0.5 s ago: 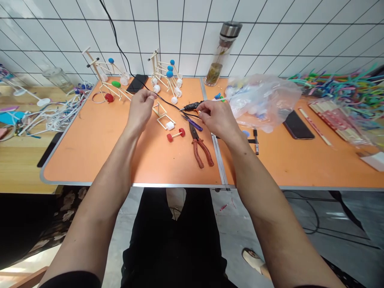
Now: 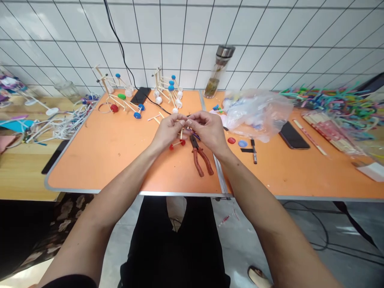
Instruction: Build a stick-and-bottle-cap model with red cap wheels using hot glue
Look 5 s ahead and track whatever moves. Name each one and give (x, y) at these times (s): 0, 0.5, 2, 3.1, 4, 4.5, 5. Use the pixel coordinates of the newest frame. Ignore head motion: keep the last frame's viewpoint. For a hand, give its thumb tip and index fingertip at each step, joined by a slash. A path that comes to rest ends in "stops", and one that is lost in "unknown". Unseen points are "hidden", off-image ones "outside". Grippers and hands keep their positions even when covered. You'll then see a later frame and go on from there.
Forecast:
short wooden stick: (181, 134) (183, 133) (156, 114) (149, 97) (143, 96) hidden hidden
red-printed clear chopstick wrapper: (310, 138) (310, 138) (310, 138) (310, 138) (310, 138) (313, 133) (264, 118)
left hand: (191, 116)/(188, 118) (193, 124)/(190, 121) (183, 118)/(182, 114) (166, 102)/(165, 98) (149, 101)/(146, 98) (138, 102)/(137, 98) (131, 104)/(133, 100)
right hand: (186, 117)/(188, 120) (187, 119)/(188, 122) (198, 119)/(193, 116) (201, 121)/(196, 125) (324, 142)/(334, 143) (316, 149)/(332, 142) unknown

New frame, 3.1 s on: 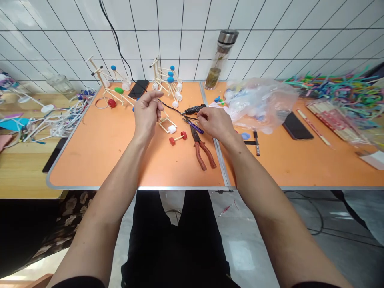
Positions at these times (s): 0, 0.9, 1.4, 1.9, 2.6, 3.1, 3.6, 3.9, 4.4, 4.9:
short wooden stick: (148, 94) (143, 93) hidden hidden hidden (127, 126) stops
red-printed clear chopstick wrapper: (313, 127) (313, 127) (319, 126) (270, 112) (183, 87) (168, 110) (173, 107) (178, 139) (166, 164) (150, 137)
wooden chopstick: hidden hidden hidden hidden hidden hidden hidden (201, 107) (202, 116) (210, 106)
wooden chopstick: hidden hidden hidden hidden hidden hidden hidden (203, 107) (204, 118) (211, 109)
left hand: (166, 98)/(165, 94) (148, 98)/(145, 95) (137, 99)/(136, 95) (130, 102)/(133, 97) (139, 113)/(139, 115) (155, 87)/(158, 99) (172, 90)/(174, 104) (203, 109)/(199, 128) (196, 129)/(191, 146) (111, 132)/(111, 136)
right hand: (202, 117)/(198, 121) (329, 134)/(341, 135) (320, 141)/(338, 134) unknown

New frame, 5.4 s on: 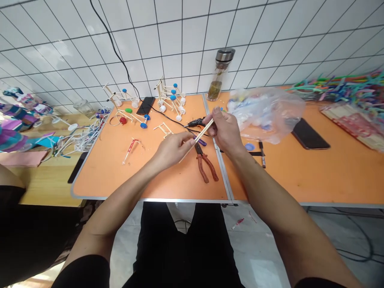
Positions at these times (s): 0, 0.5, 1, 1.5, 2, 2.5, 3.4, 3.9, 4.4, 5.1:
red-printed clear chopstick wrapper: (131, 149) (131, 149) (131, 149) (131, 149) (131, 149) (131, 149) (153, 136) (161, 131) (163, 131) (194, 112)
wooden chopstick: (200, 134) (188, 135) (186, 135) (186, 138) (188, 131) (179, 120) (145, 134) (145, 136) stops
wooden chopstick: (202, 136) (192, 137) (192, 138) (192, 139) (195, 132) (206, 128) (199, 132) (199, 133) (198, 133) (211, 124)
left hand: (193, 140)/(194, 143) (202, 141)/(198, 149) (201, 142)/(196, 148) (202, 144)/(196, 148) (200, 141)/(196, 146) (187, 127)/(185, 134) (140, 140)/(143, 137) (161, 135)/(161, 137) (157, 135)/(160, 136) (180, 130)/(174, 133)
right hand: (218, 103)/(207, 123) (187, 127)/(196, 136) (187, 129)/(196, 137) (186, 129)/(195, 137) (191, 124)/(196, 132) (202, 114)/(204, 125) (191, 124)/(199, 132) (190, 123)/(198, 132) (190, 124)/(198, 133) (203, 113)/(208, 122)

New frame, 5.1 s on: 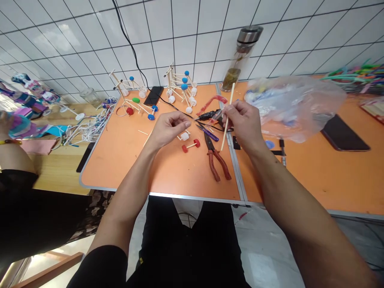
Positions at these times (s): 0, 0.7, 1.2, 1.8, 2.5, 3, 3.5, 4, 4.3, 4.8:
red-printed clear chopstick wrapper: (211, 102) (206, 114) (207, 117) (208, 118) (237, 89) (235, 105) stops
wooden chopstick: (228, 117) (227, 110) (227, 111) (227, 111) (234, 125) (210, 119) (186, 112) (185, 112) (191, 110) (194, 116)
stick frame with white cap wheel: (182, 134) (182, 134) (182, 134) (182, 134) (182, 134) (182, 134) (167, 131) (161, 132) (158, 126) (157, 127)
thin wooden toothpick: hidden (195, 124) (196, 127) (197, 126) (163, 109) hidden hidden hidden hidden hidden
left hand: (192, 123)/(184, 126) (184, 131)/(186, 134) (185, 133)/(187, 135) (184, 133)/(187, 136) (165, 110)/(166, 113) (167, 127)/(168, 126) (170, 129)/(170, 129) (172, 126)/(171, 129) (172, 119)/(172, 122) (172, 114)/(173, 116)
right hand: (221, 103)/(224, 115) (209, 115)/(217, 117) (210, 118)/(216, 115) (212, 110)/(217, 119) (230, 101)/(234, 108) (200, 125)/(199, 125) (178, 119)/(183, 122) (181, 117)/(181, 121) (182, 115)/(183, 118) (184, 121)/(187, 125)

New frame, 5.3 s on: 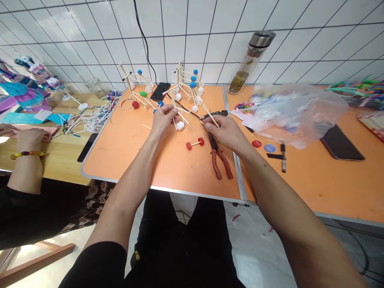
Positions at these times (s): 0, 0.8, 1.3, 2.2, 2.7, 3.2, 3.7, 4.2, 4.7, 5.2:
wooden chopstick: (214, 121) (212, 132) (211, 129) (209, 138) (207, 139) (207, 139) (227, 121) (211, 103) (205, 113) (202, 114)
stick frame with white cap wheel: (178, 112) (182, 114) (187, 117) (188, 118) stops
left hand: (178, 109)/(177, 111) (181, 110)/(180, 112) (187, 113)/(185, 113) (188, 116)/(185, 115) (188, 115)/(185, 115) (189, 115)/(185, 115) (188, 115)/(185, 115) (189, 115)/(186, 116) stops
right hand: (207, 125)/(203, 126) (205, 138)/(202, 136) (207, 130)/(204, 135) (202, 133)/(202, 133) (200, 135)/(200, 135) (200, 134)/(199, 130) (208, 121)/(207, 118) (202, 121)/(203, 124) (198, 127)/(199, 125) (199, 128)/(197, 127)

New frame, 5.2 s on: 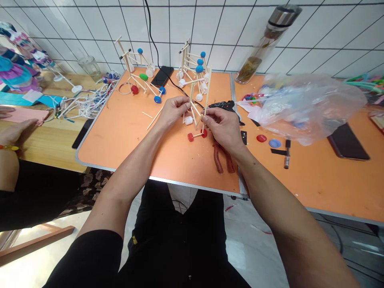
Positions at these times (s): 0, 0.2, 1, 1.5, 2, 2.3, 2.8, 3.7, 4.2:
wooden chopstick: (207, 102) (205, 103) (203, 103) (202, 103) (202, 103) (201, 102) (200, 103) (197, 103) (196, 103)

